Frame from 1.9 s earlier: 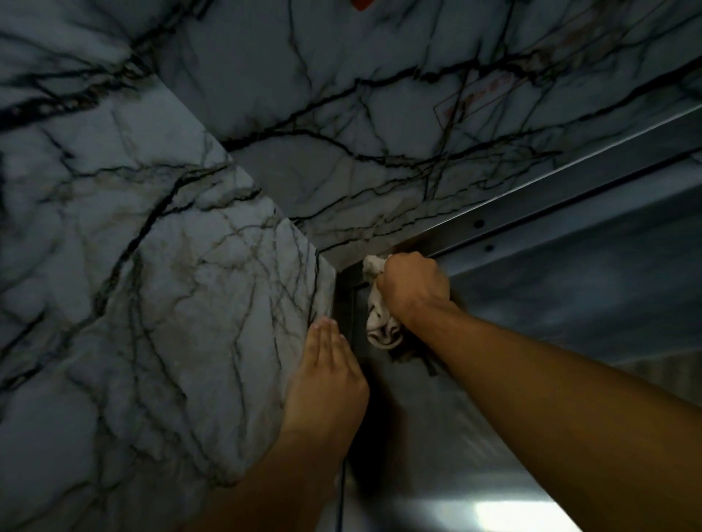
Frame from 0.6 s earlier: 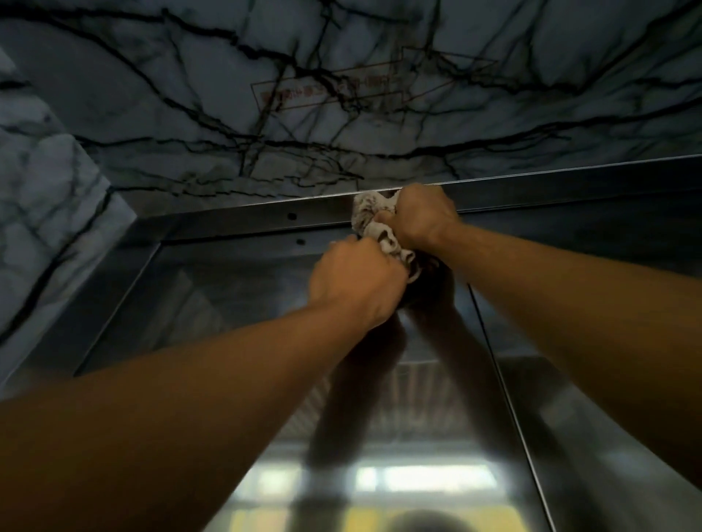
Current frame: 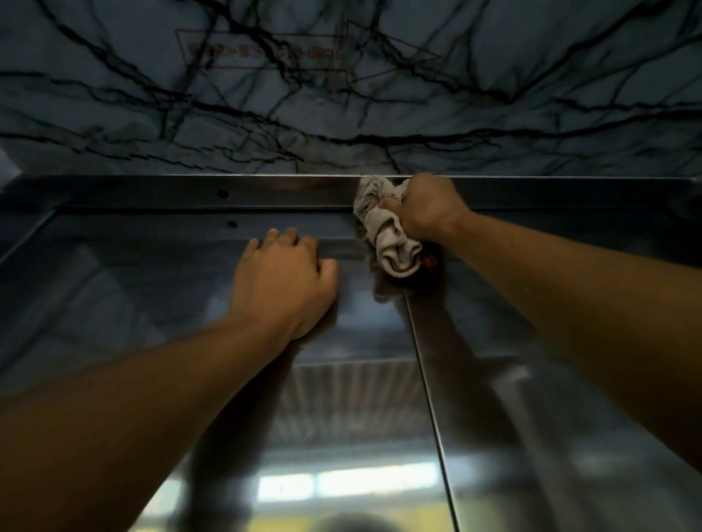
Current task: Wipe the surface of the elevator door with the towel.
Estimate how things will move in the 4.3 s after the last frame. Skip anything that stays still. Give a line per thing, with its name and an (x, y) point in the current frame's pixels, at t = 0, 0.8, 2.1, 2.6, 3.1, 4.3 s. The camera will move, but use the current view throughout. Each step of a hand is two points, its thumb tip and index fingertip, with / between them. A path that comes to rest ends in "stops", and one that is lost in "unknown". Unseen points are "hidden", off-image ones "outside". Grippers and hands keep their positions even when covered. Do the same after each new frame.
beige towel: (387, 225) (387, 228) (449, 290) (456, 343) (449, 417) outside
left hand: (323, 254)/(311, 258) (329, 261)/(310, 249) (435, 272)/(424, 255) (444, 338)/(430, 311) outside/(296, 474) outside
right hand: (379, 198)/(401, 212) (379, 199)/(388, 207) (389, 296)/(394, 254) (383, 361)/(399, 304) (401, 438)/(419, 360) outside

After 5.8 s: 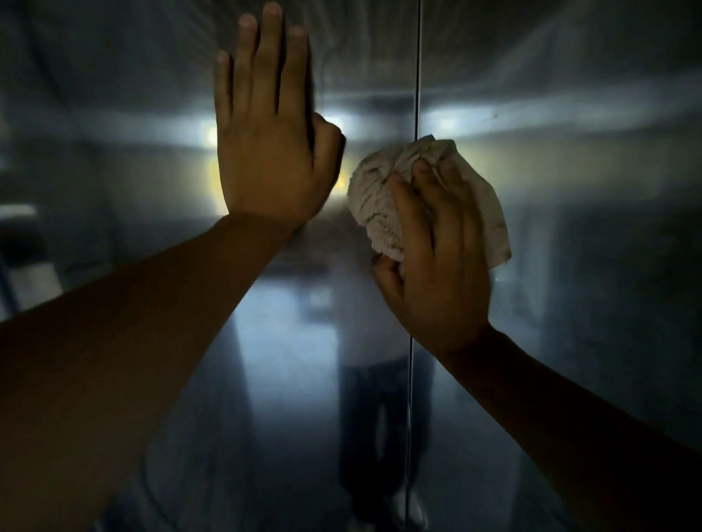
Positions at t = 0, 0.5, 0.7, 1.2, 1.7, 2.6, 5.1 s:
beige towel: (426, 205) (426, 236) (424, 245) (423, 282) (419, 365) (429, 444) hidden
left hand: (309, 113)/(286, 26) (308, 133)/(288, 54) (310, 134)/(288, 52) (316, 156)/(295, 77) (338, 258)/(314, 197) (385, 453)/(378, 410) unknown
right hand: (392, 241)/(408, 173) (388, 272)/(406, 210) (385, 284)/(401, 219) (387, 318)/(399, 259) (385, 381)/(395, 340) (384, 457)/(393, 428) unknown

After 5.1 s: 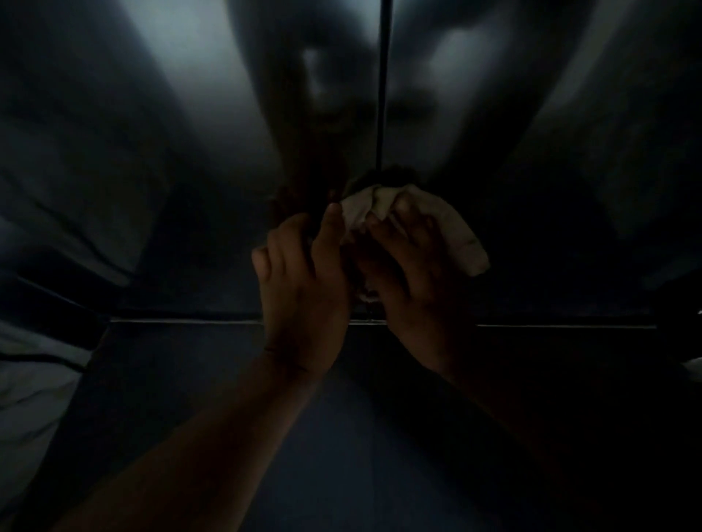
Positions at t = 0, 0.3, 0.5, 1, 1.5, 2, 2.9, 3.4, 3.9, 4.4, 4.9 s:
beige towel: hidden (401, 302) (396, 325) (368, 353) (383, 320) (398, 275) hidden hidden hidden hidden hidden

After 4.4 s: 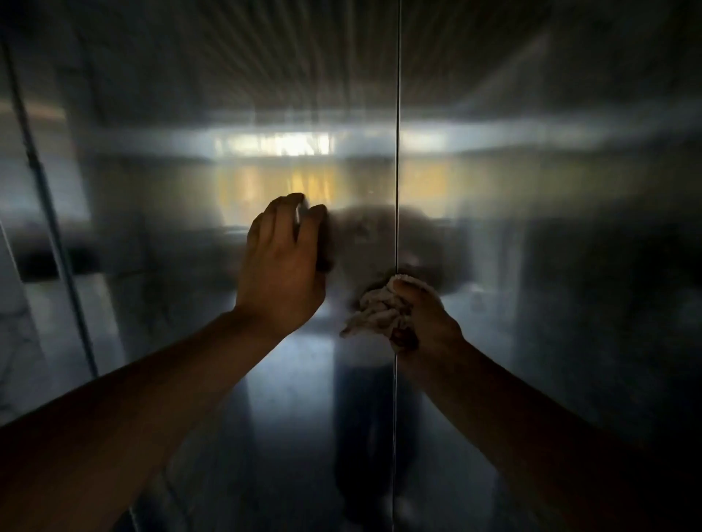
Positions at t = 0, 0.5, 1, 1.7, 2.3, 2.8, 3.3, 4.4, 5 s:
beige towel: (384, 313) (382, 207) (382, 60) outside outside outside outside (434, 167) hidden
left hand: (311, 271)/(313, 214) (312, 180)/(306, 114) (322, 121)/(308, 61) outside outside outside outside (397, 147)/(405, 137) unknown
right hand: (395, 290)/(393, 293) (368, 191)/(376, 206) (363, 82)/(387, 38) outside outside outside outside (446, 117)/(427, 114) outside/(679, 278)

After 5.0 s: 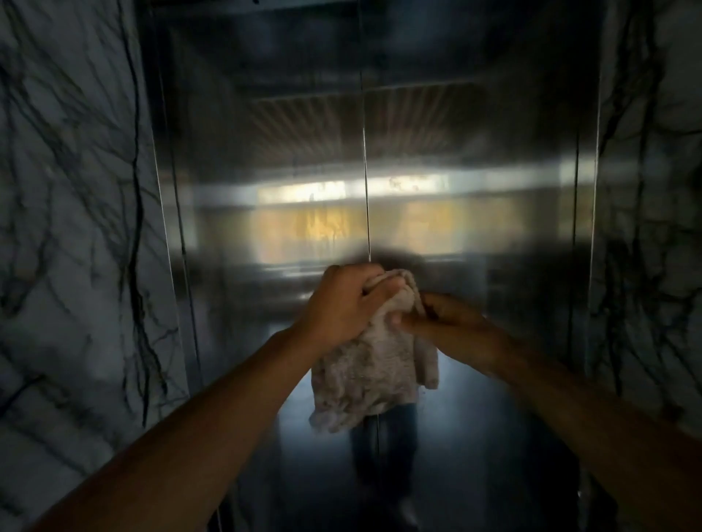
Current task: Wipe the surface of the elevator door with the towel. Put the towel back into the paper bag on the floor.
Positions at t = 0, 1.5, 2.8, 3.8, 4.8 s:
beige towel: (373, 351) (414, 470) outside outside outside
left hand: (399, 276)/(388, 300) (389, 399)/(391, 399) outside outside outside
right hand: (395, 315)/(384, 308) (455, 411)/(438, 411) outside outside outside

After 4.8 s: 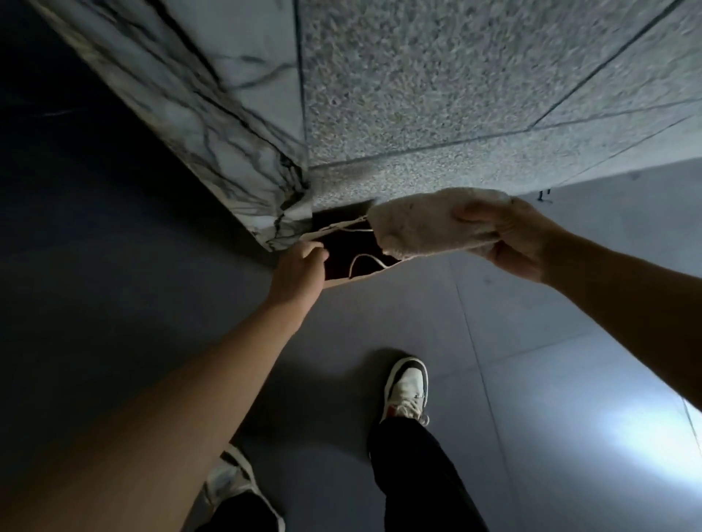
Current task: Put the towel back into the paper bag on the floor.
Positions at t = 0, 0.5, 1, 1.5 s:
beige towel: (437, 223) (428, 231) (358, 249) hidden
left hand: (324, 246)/(331, 248) (364, 261)/(355, 230) (360, 281)/(344, 225) (352, 278)/(338, 232)
right hand: (455, 214)/(441, 202) (430, 225)/(430, 216) (345, 246)/(350, 246) (336, 245)/(345, 248)

